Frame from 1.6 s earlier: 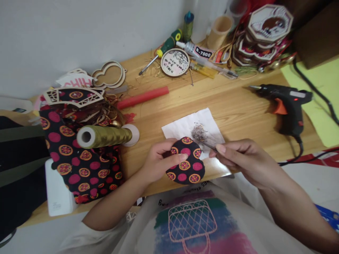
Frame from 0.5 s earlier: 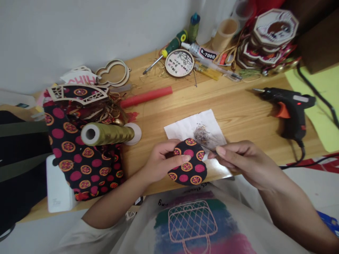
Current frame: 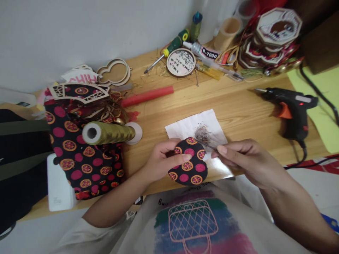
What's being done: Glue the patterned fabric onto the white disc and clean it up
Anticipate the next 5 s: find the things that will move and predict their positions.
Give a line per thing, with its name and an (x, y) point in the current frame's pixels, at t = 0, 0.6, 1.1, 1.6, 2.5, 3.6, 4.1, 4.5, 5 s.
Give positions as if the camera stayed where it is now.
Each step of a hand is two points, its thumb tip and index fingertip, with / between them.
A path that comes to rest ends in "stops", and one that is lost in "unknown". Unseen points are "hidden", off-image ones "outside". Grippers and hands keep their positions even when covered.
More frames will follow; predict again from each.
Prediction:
gourd-shaped disc covered in black patterned fabric: (188, 162) (188, 162) (188, 165) (187, 162) (185, 132) (193, 153) (181, 127) (180, 132) (180, 134)
blue-handled thread snips: (216, 150) (215, 150) (213, 152) (223, 145) (228, 128) (238, 139) (232, 152) (228, 153) (228, 153)
left hand: (192, 156)/(191, 157) (193, 157)/(190, 158) (195, 159)/(191, 161) (190, 156)/(191, 151) (191, 141)/(188, 133) (204, 155)/(202, 145) (182, 135)/(177, 131) (182, 136)/(180, 133) (183, 138)/(182, 132)
right hand: (219, 147)/(212, 159) (217, 146)/(222, 165) (213, 152)/(221, 169) (229, 144)/(218, 155) (207, 134)/(218, 148) (224, 143)/(224, 154) (239, 151)/(245, 171) (227, 157)/(225, 164) (227, 157)/(222, 160)

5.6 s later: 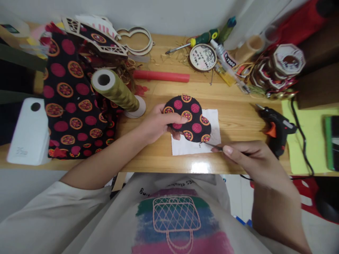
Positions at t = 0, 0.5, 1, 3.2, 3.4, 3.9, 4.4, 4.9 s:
gourd-shaped disc covered in black patterned fabric: (186, 119) (187, 119) (186, 117) (188, 119) (189, 120) (187, 117) (187, 113) (188, 112)
blue-handled thread snips: (221, 148) (222, 148) (223, 145) (226, 147) (225, 148) (229, 151) (238, 152) (241, 156)
right hand: (220, 150)/(213, 152) (221, 150)/(213, 151) (222, 148)/(214, 148) (224, 148)/(246, 162) (223, 150)/(241, 165) (225, 156)/(224, 149) (223, 158)/(223, 149) (180, 168)/(179, 169)

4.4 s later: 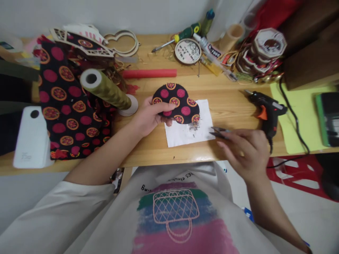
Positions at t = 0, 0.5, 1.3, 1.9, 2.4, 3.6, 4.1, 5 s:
gourd-shaped disc covered in black patterned fabric: (176, 104) (176, 103) (178, 98) (177, 97) (181, 99) (186, 133) (188, 136) (189, 134)
blue-handled thread snips: (228, 135) (229, 137) (233, 134) (232, 129) (237, 126) (232, 120) (221, 131) (216, 127)
left hand: (176, 108)/(175, 105) (176, 107)/(175, 106) (180, 106)/(174, 105) (174, 98)/(167, 99) (176, 104)/(170, 105) (186, 138)/(192, 133) (185, 141)/(195, 137) (189, 140)/(196, 138)
right hand: (217, 144)/(216, 136) (176, 158)/(176, 160) (227, 135)/(224, 127) (233, 133)/(227, 132) (236, 124)/(226, 126) (224, 124)/(215, 116) (223, 127)/(218, 148) (217, 126)/(216, 146)

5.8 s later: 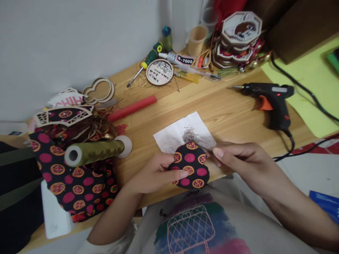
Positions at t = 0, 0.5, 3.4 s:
blue-handled thread snips: (213, 153) (214, 152) (219, 156)
left hand: (191, 175)/(200, 170) (190, 176)/(197, 174) (190, 181)/(185, 186)
right hand: (212, 153)/(209, 166) (215, 152)/(220, 171) (219, 155)/(227, 171)

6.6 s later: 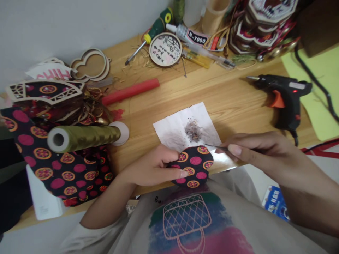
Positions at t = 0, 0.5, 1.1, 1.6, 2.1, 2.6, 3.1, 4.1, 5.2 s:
gourd-shaped disc covered in black patterned fabric: (192, 167) (192, 168) (186, 165) (181, 160) (182, 166) (180, 178) (179, 165) (179, 161) (180, 161)
blue-handled thread snips: hidden hidden (224, 140) (217, 138) (223, 145) (223, 151) (219, 135) (214, 134) (212, 133)
left hand: (192, 175)/(176, 181) (189, 175)/(174, 180) (185, 173)/(180, 177) (180, 168)/(170, 171) (184, 177)/(180, 175) (187, 189)/(183, 183) (183, 173)/(169, 178) (182, 167)/(170, 173) (181, 166)/(168, 170)

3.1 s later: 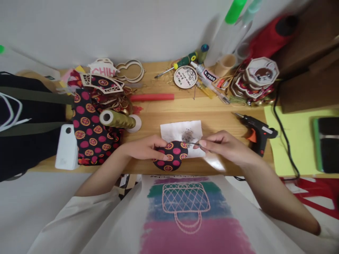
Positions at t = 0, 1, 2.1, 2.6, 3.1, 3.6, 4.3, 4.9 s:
right hand: (198, 144)/(210, 154) (197, 142)/(197, 150) stops

